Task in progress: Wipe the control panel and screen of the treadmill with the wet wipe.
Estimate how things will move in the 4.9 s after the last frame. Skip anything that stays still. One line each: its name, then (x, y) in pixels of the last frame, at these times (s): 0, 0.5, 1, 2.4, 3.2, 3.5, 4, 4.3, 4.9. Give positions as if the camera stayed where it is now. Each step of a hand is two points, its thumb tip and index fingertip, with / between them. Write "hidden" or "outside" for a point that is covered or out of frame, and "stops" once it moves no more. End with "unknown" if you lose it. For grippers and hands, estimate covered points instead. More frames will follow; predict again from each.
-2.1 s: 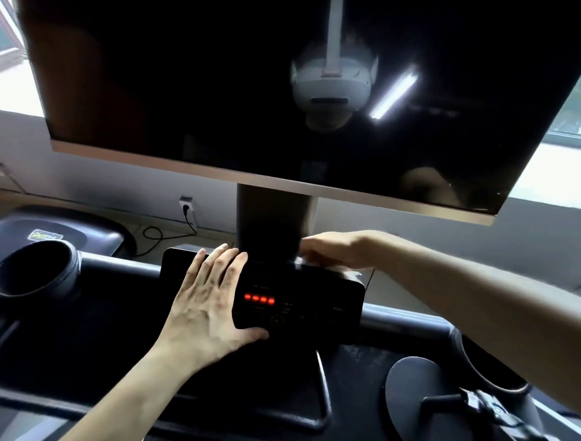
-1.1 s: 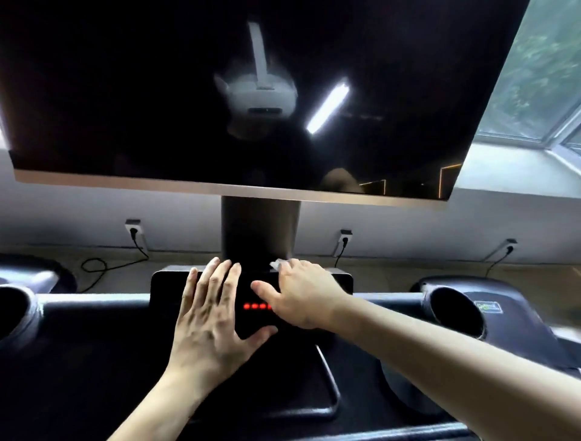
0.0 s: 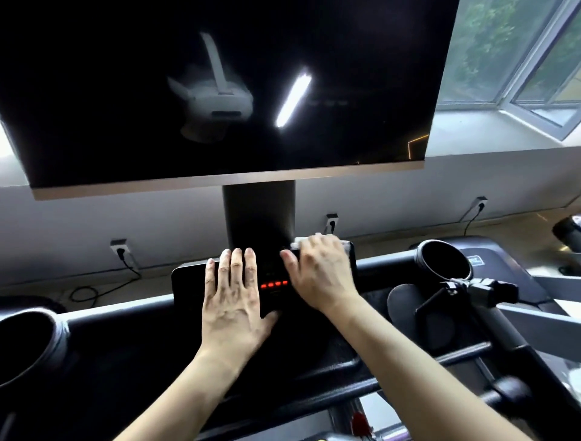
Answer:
white wet wipe: (299, 243) (340, 236) (336, 238) (363, 311) (345, 291) (357, 288) (345, 294) (314, 302) (321, 304)
left hand: (276, 315)/(244, 253) (276, 315)/(242, 253) (277, 315)/(242, 254) (277, 314)/(242, 253) (278, 313)/(242, 252) (277, 316)/(242, 253) (276, 315)/(243, 253) (276, 315)/(243, 252) (262, 316)/(241, 251)
right hand: (292, 249)/(306, 259) (341, 250)/(340, 247) (346, 244)/(336, 243) (367, 325)/(357, 313) (355, 280)/(340, 276) (376, 273)/(367, 282) (372, 278)/(337, 284) (347, 275)/(309, 287) (361, 277)/(314, 294)

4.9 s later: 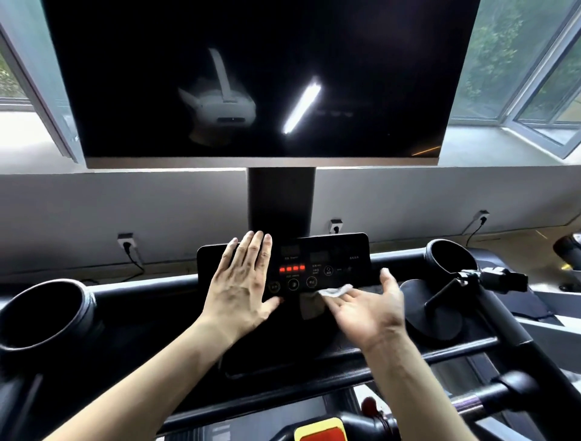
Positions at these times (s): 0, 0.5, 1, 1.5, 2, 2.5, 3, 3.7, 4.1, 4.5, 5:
white wet wipe: (335, 291) (325, 289) (322, 286) (341, 280) (360, 285) (338, 287) (316, 291) (327, 288) (276, 296) (292, 295) (277, 303)
left hand: (279, 299)/(262, 235) (238, 307)/(214, 239) (241, 305)/(214, 239) (241, 303)/(214, 237) (241, 303)/(213, 238) (241, 304)/(213, 238) (242, 301)/(213, 237) (244, 300)/(214, 235) (242, 298)/(214, 236) (245, 296)/(216, 233) (276, 312)/(267, 323)
right hand: (375, 265)/(328, 281) (360, 264)/(320, 278) (351, 261)/(321, 269) (364, 260)/(352, 271) (383, 264)/(349, 272) (366, 266)/(333, 278) (349, 265)/(312, 284) (357, 264)/(321, 278) (308, 265)/(267, 290) (317, 267)/(284, 283) (294, 285)/(278, 302)

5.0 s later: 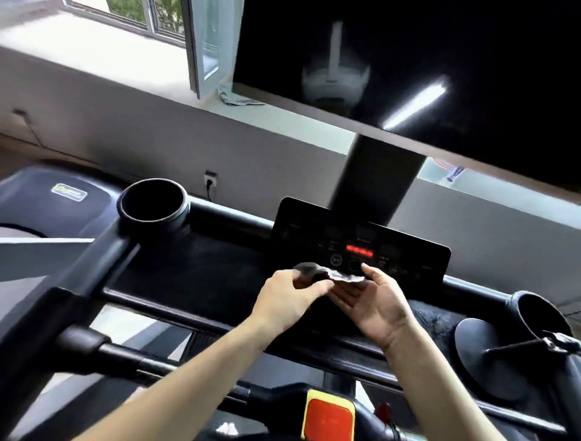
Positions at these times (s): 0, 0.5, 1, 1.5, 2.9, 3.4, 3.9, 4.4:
white wet wipe: (334, 275) (361, 278) (351, 289) (361, 281) (359, 279) (360, 281) (264, 267) (282, 261)
left hand: (332, 281)/(318, 288) (356, 289)/(362, 289) (347, 293)/(338, 287) (363, 294)/(367, 283) (345, 283)/(352, 270) (336, 262)/(350, 260) (268, 235)/(295, 242) (256, 237)/(289, 257)
right hand: (355, 266)/(333, 275) (377, 216)/(382, 234) (370, 231)/(366, 219) (368, 223)/(367, 223) (374, 217)/(370, 226) (375, 217)/(371, 226) (375, 218)/(371, 227) (373, 219)/(364, 224)

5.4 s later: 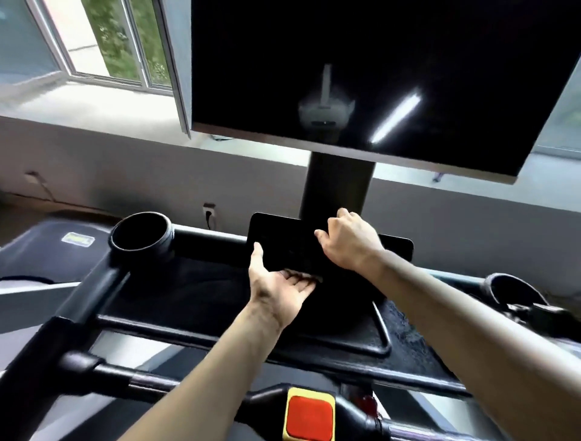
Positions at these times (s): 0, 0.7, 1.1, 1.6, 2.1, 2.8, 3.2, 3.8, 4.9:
white wet wipe: (304, 275) (253, 210) (249, 190) (234, 237) (299, 220) (319, 243) (317, 230) (254, 218) (249, 228)
left hand: (262, 238)/(308, 260) (252, 178)/(262, 220) (257, 205)/(262, 222) (244, 241)/(249, 247) (293, 217)/(298, 210) (309, 240)/(318, 240) (257, 237)/(261, 199) (252, 254)/(263, 203) (249, 260)/(262, 206)
right hand: (317, 229)/(333, 237) (317, 236)/(332, 234) (319, 239)/(332, 235) (321, 225)/(332, 230) (319, 225)/(310, 221) (319, 236)/(306, 247) (317, 219)/(319, 227) (255, 222)/(255, 220) (247, 237)/(241, 233)

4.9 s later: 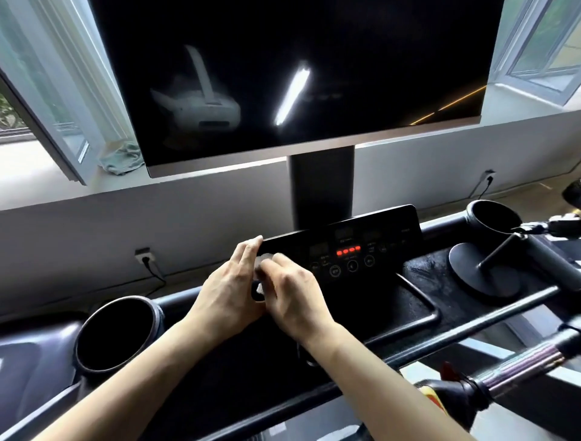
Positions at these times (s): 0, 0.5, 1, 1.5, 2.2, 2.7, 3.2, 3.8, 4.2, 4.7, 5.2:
white wet wipe: (262, 265) (269, 272) (317, 270) (334, 271) (275, 244) (360, 222) (345, 228) (312, 247) (345, 243) (365, 242) (317, 274)
left hand: (275, 299)/(261, 233) (272, 298)/(261, 236) (276, 301)/(263, 238) (275, 298)/(262, 239) (272, 297)/(261, 240) (279, 306)/(265, 238) (296, 297)/(285, 225) (295, 297)/(285, 232) (296, 295)/(285, 227) (295, 298)/(285, 228) (296, 292)/(285, 231)
right hand: (265, 276)/(257, 275) (275, 283)/(268, 279) (321, 281)/(316, 275) (336, 279)/(333, 275) (275, 250)/(272, 250) (361, 221)/(359, 224) (347, 234)/(345, 231) (319, 259)/(311, 249) (345, 252)/(341, 246) (368, 259)/(358, 254) (325, 313)/(316, 284)

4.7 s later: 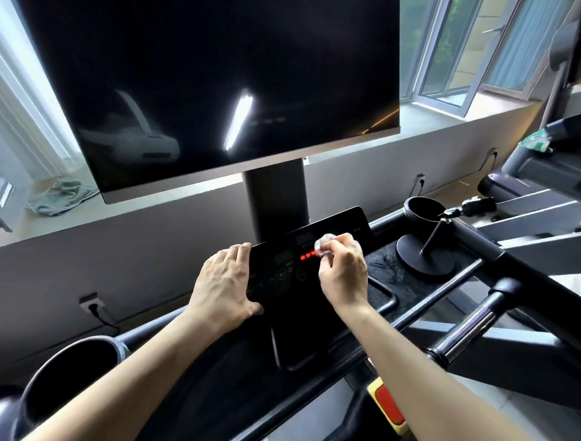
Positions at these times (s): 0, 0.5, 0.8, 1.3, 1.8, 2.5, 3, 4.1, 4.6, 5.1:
white wet wipe: (324, 244) (286, 280) (314, 269) (292, 276) (297, 257) (306, 231) (311, 227) (329, 240) (352, 241) (333, 251)
left hand: (267, 307)/(249, 241) (268, 300)/(250, 244) (268, 305)/(248, 241) (266, 304)/(249, 243) (265, 300)/(249, 244) (269, 302)/(248, 247) (280, 296)/(250, 233) (290, 296)/(268, 239) stops
right hand: (329, 259)/(320, 256) (297, 315)/(286, 289) (306, 308)/(310, 283) (294, 308)/(287, 289) (275, 301)/(292, 259) (289, 269)/(301, 234) (297, 267)/(305, 230) (321, 273)/(320, 250) (353, 249)/(350, 245) (334, 256)/(336, 256)

